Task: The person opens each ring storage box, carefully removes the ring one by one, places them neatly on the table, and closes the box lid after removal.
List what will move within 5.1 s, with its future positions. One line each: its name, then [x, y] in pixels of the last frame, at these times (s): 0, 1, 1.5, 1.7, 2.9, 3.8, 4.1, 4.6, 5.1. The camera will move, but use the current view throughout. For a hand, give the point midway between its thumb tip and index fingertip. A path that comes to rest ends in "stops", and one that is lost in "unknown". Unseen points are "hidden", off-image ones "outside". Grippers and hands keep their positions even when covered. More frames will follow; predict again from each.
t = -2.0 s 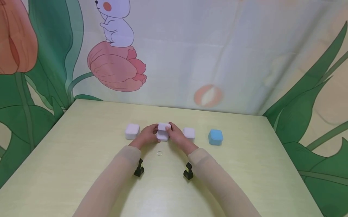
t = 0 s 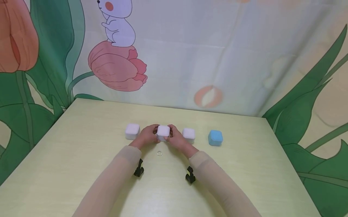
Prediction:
left hand: [158, 130] [158, 130] [159, 129] [160, 129] [157, 123] [152, 128] [157, 130] [166, 131] [173, 131]
right hand: [163, 129] [164, 129] [164, 130] [164, 129] [167, 124] [177, 130] [181, 133] [188, 136] [194, 132]

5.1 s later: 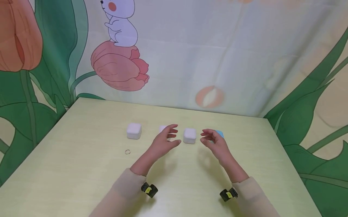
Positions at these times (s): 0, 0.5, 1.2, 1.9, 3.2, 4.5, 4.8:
left hand: [175, 130] [180, 132] stops
right hand: [195, 132] [198, 129] [194, 126] [190, 129] [186, 131] [188, 128] [187, 127]

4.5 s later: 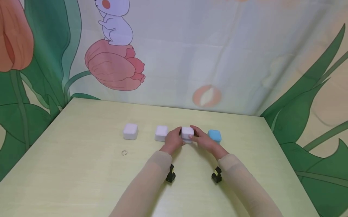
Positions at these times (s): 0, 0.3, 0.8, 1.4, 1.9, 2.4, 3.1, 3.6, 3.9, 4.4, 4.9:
right hand: [185, 128] [184, 127] [183, 125] [184, 125] [183, 125] [185, 123] [193, 116] [189, 126] [186, 131] [184, 133] [183, 134]

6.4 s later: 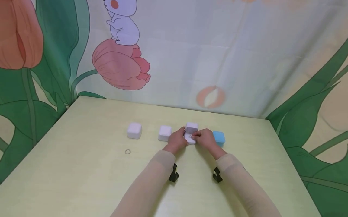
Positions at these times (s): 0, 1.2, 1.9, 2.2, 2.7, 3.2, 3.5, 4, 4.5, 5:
silver ring: [191, 136] [192, 136] [192, 135] [193, 134] [194, 131] [194, 128] [195, 129] [196, 132] [195, 138] [193, 143]
right hand: [186, 134] [188, 132] [188, 132] [189, 131] [190, 128] [191, 125] [192, 126] [192, 128] [191, 133] [190, 139]

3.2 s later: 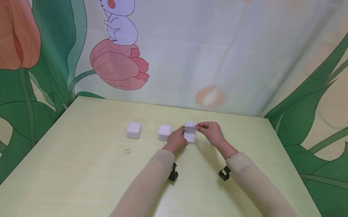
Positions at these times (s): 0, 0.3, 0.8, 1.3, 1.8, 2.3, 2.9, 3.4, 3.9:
silver ring: [194, 128] [194, 128] [195, 132] [194, 137] [192, 143] [191, 149] [189, 153] stops
right hand: [190, 125] [191, 125] [192, 128] [191, 133] [189, 138] [187, 144] [186, 147] stops

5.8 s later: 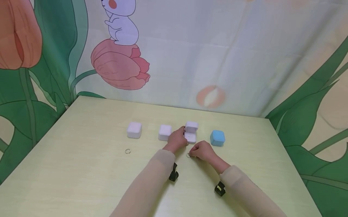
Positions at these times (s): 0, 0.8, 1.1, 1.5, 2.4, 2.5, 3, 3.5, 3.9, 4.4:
right hand: [185, 149] [184, 148] [187, 139] [191, 126] [193, 119] [193, 119] [191, 122] [191, 123] stops

